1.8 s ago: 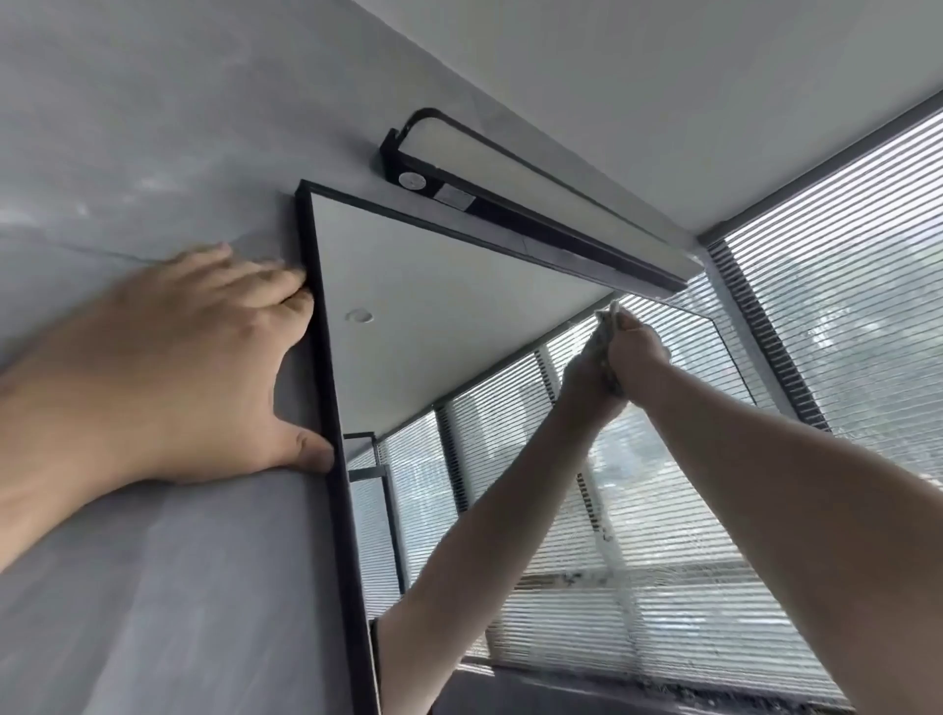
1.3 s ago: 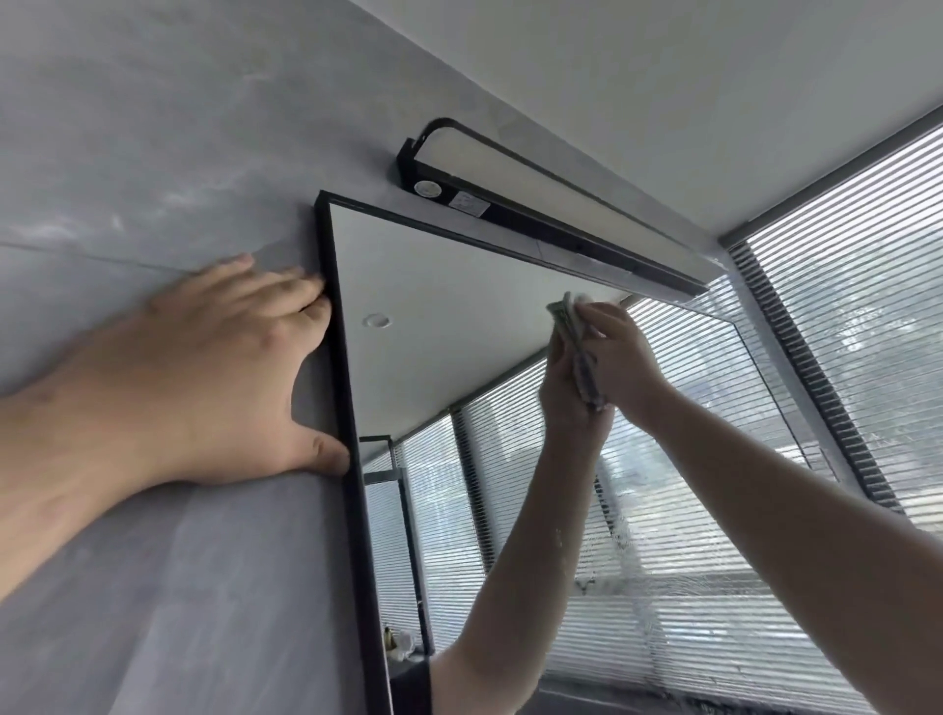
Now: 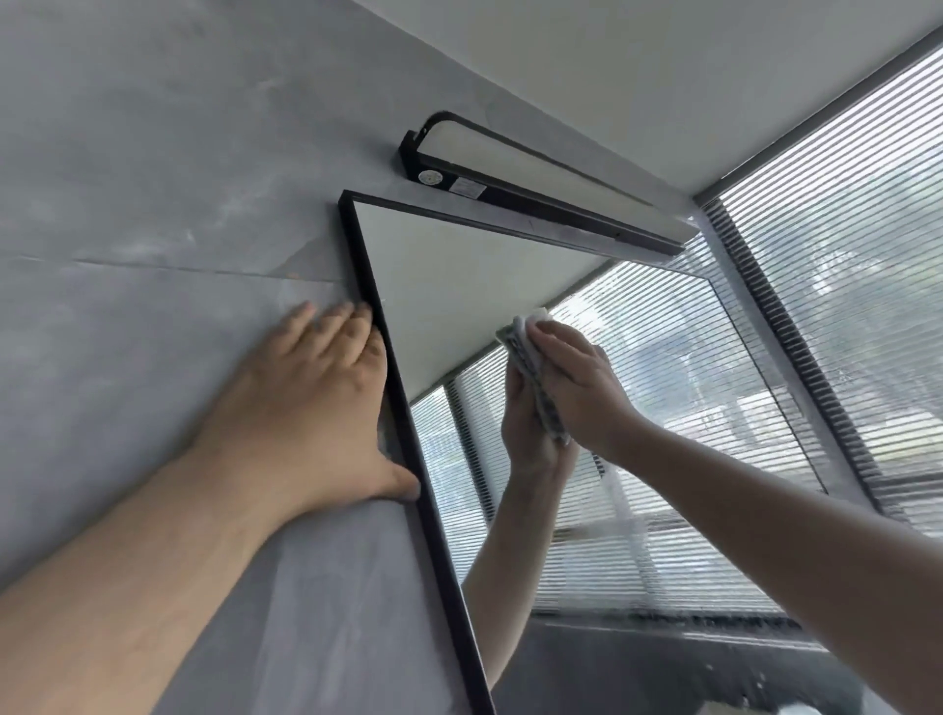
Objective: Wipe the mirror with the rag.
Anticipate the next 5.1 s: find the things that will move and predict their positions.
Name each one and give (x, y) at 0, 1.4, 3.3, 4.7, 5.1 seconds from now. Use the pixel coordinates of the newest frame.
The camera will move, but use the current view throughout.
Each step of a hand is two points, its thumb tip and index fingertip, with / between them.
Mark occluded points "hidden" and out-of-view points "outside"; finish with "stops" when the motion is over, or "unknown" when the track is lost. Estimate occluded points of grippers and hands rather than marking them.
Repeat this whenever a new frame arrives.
grey rag: (536, 369) (784, 630) outside (671, 558) (568, 544)
left hand: (437, 482)/(384, 309) (447, 499)/(362, 348) (480, 696)/(397, 495) outside/(386, 513) (493, 714)/(382, 520)
right hand: (542, 357)/(523, 332) (782, 648)/(783, 613) (813, 699)/(786, 661) (672, 547)/(658, 511) (583, 557)/(564, 516)

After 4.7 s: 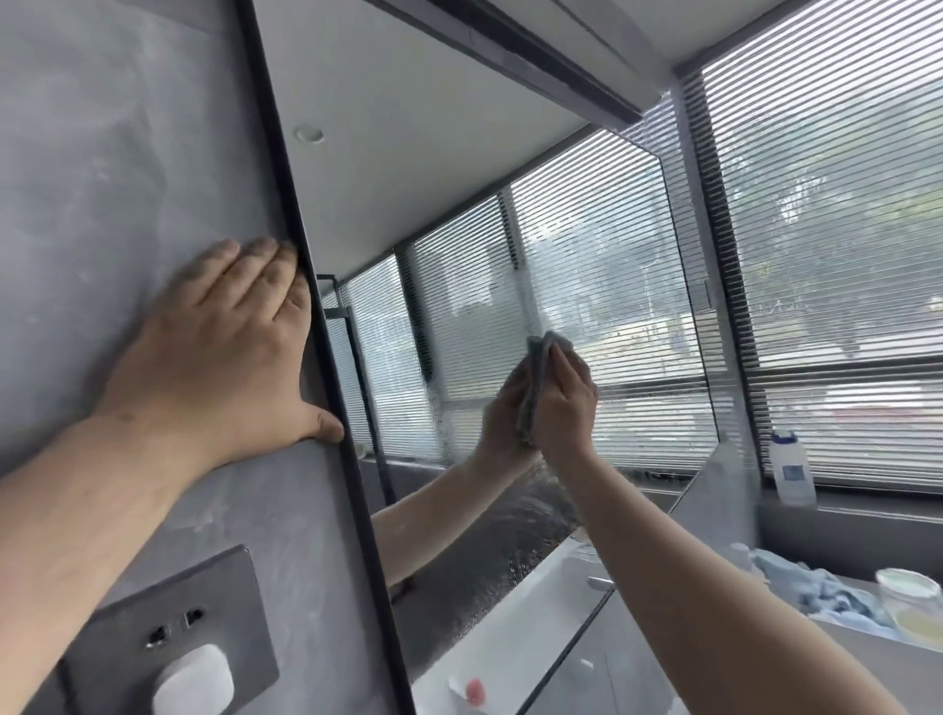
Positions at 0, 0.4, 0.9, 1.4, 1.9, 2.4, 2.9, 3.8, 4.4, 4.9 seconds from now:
grey rag: (542, 377) (451, 349) (545, 337) (540, 316) (590, 446) (432, 530) (565, 504) (581, 557) (632, 525) (584, 587)
left hand: (345, 439)/(274, 289) (350, 436)/(271, 296) (334, 454)/(270, 297) (348, 439)/(273, 298) (333, 448)/(273, 292) (341, 438)/(286, 294) (390, 531)/(319, 366) (394, 534)/(324, 364) (383, 559)/(300, 390) (378, 549)/(307, 374)
right hand: (543, 367)/(541, 342) (462, 361)/(451, 326) (541, 330)/(543, 306) (546, 308)/(543, 285) (582, 447)/(576, 414) (449, 583)/(425, 538) (562, 508)/(571, 469) (582, 571)/(584, 535) (626, 532)/(631, 501) (576, 592)/(573, 556)

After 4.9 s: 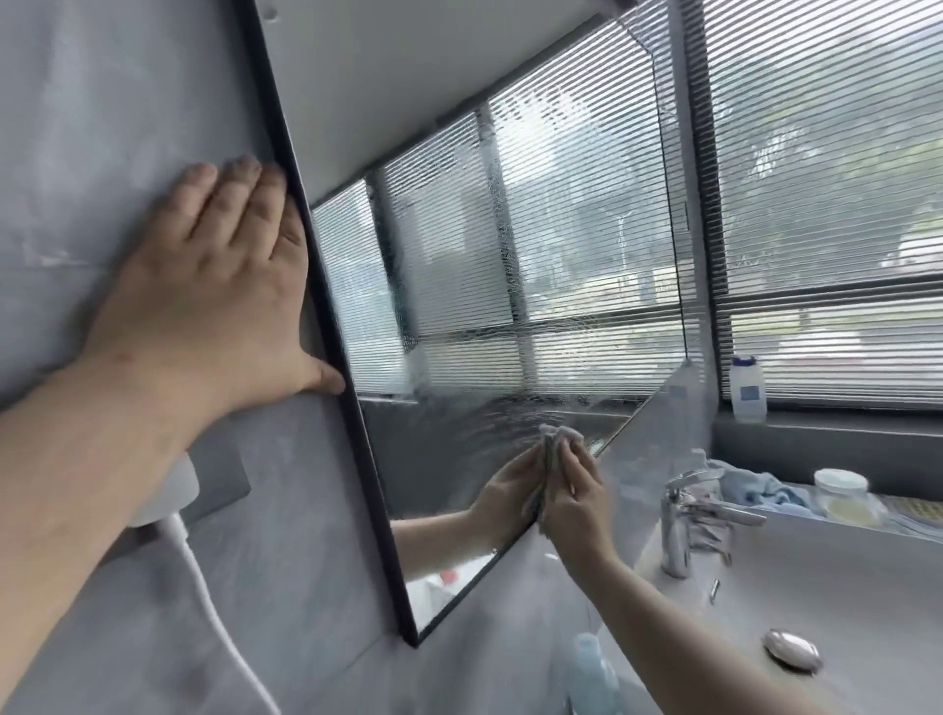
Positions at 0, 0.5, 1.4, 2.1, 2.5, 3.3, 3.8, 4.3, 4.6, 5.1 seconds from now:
grey rag: (557, 460) (408, 587) (408, 514) (435, 417) (585, 403) (587, 354) (599, 331) (601, 409) (562, 258) (423, 307)
left hand: (353, 386)/(267, 194) (364, 377)/(286, 178) (363, 376)/(279, 185) (357, 381)/(280, 194) (346, 394)/(267, 206) (329, 401)/(255, 215) (327, 400)/(253, 215) (343, 388)/(253, 199) (332, 402)/(250, 217) (331, 405)/(252, 219)
right hand: (549, 465)/(548, 432) (417, 618)/(391, 592) (423, 556)/(414, 501) (447, 437)/(449, 398) (580, 407)/(573, 394) (569, 352)/(570, 345) (601, 323)/(585, 310) (606, 387)/(601, 378) (561, 260)/(545, 241) (444, 341)/(421, 304)

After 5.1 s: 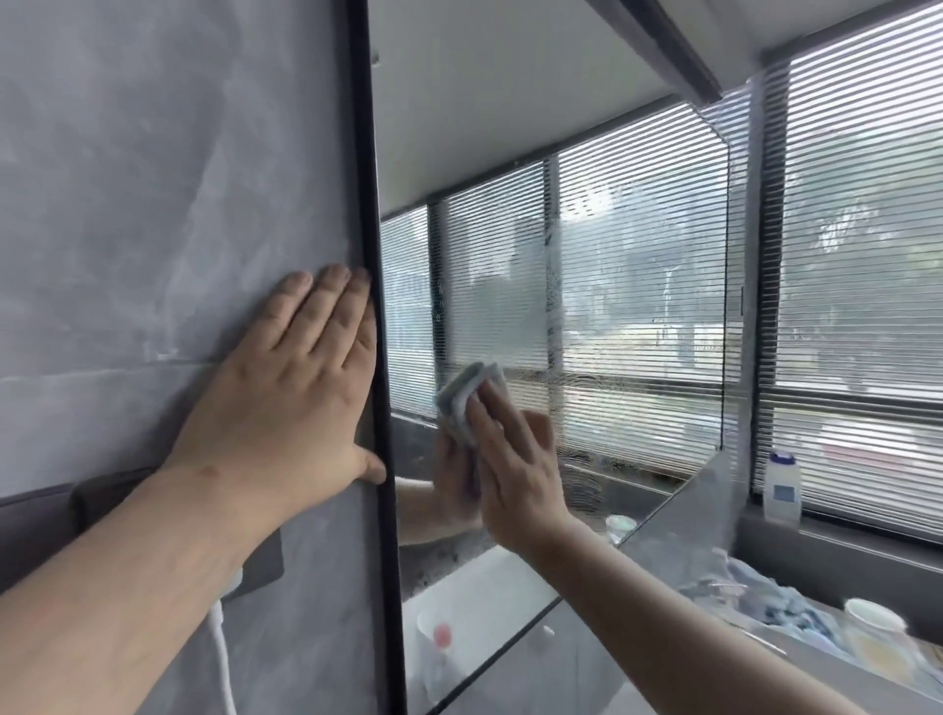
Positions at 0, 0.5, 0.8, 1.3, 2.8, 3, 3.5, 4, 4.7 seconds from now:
grey rag: (470, 398) (569, 271) (469, 346) (552, 520) (516, 297) (594, 274) (499, 274) (597, 257) (559, 230)
left hand: (370, 490)/(332, 307) (368, 506)/(334, 324) (382, 488)/(351, 300) (505, 469)/(505, 408) (342, 247)/(305, 174) (347, 244)/(301, 173) (350, 245)/(302, 176) (360, 285)/(329, 159) (392, 313)/(355, 132)
right hand: (484, 435)/(468, 394) (579, 252)/(575, 237) (486, 366)/(472, 324) (579, 621)/(537, 496) (501, 335)/(511, 279) (581, 286)/(605, 260) (484, 322)/(502, 262) (611, 234)/(590, 240) (565, 203)/(556, 196)

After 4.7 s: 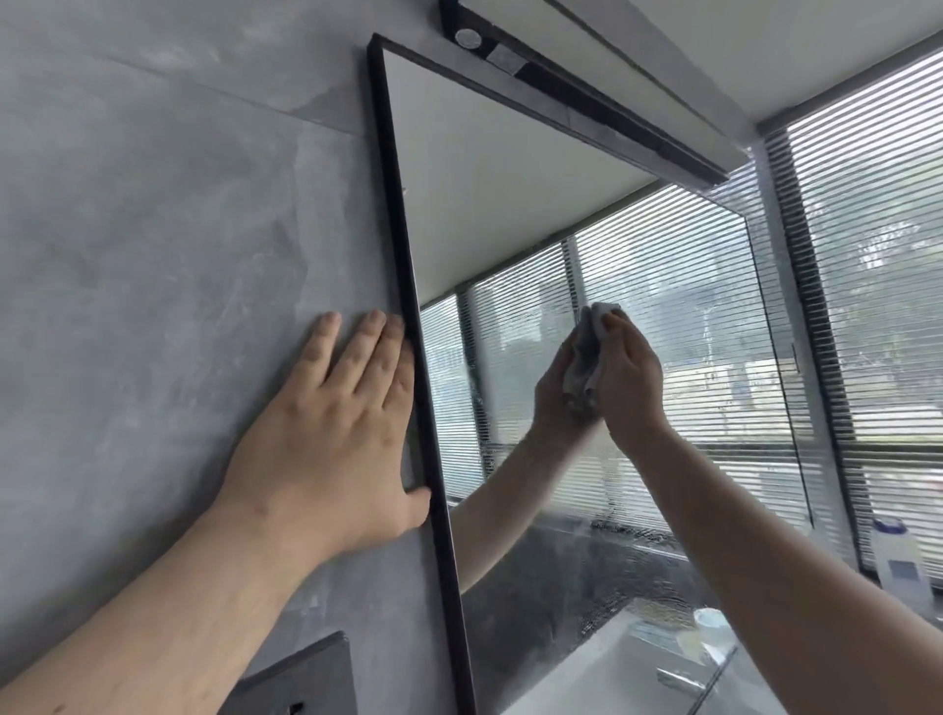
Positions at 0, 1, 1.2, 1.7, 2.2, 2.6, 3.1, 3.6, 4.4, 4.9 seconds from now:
grey rag: (595, 348) (457, 387) (474, 557) (542, 542) (552, 519) (548, 504) (547, 488) (567, 519) (535, 510) (623, 587)
left hand: (450, 478)/(404, 325) (446, 505)/(396, 340) (454, 496)/(403, 332) (463, 526)/(411, 347) (463, 519)/(410, 344) (465, 519)/(412, 345) (463, 512)/(409, 343) (462, 515)/(406, 346) (465, 535)/(404, 356) (464, 537)/(410, 361)
right hand: (597, 325)/(586, 316) (473, 423)/(471, 368) (484, 616)/(480, 544) (547, 569)/(551, 511) (559, 531)/(570, 481) (558, 521)/(566, 466) (553, 497)/(561, 449) (575, 532)/(582, 483) (545, 529)/(550, 472) (628, 604)/(642, 554)

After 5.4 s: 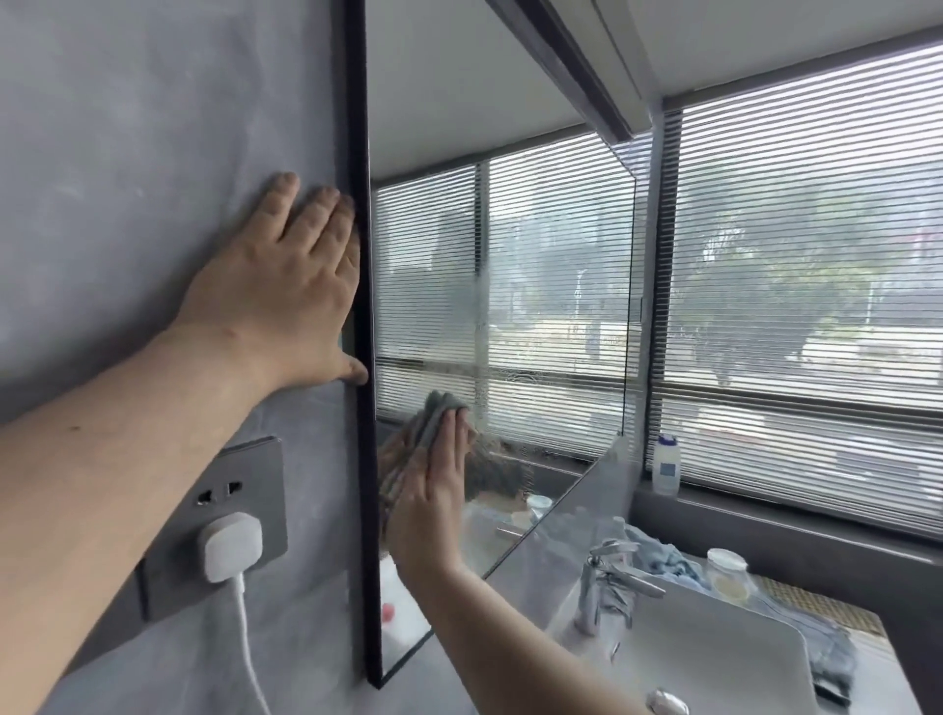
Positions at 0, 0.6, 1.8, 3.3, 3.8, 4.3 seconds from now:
grey rag: (435, 425) (458, 555) (476, 402) (546, 425) (544, 410) (542, 394)
left hand: (389, 367)/(359, 206) (390, 373)/(360, 215) (373, 388)/(341, 234) (347, 398)/(319, 242) (375, 381)/(323, 244) (365, 387)/(324, 242)
right hand: (426, 448)/(458, 406) (442, 561)/(474, 537) (478, 414)/(495, 384) (533, 423)/(529, 428) unknown

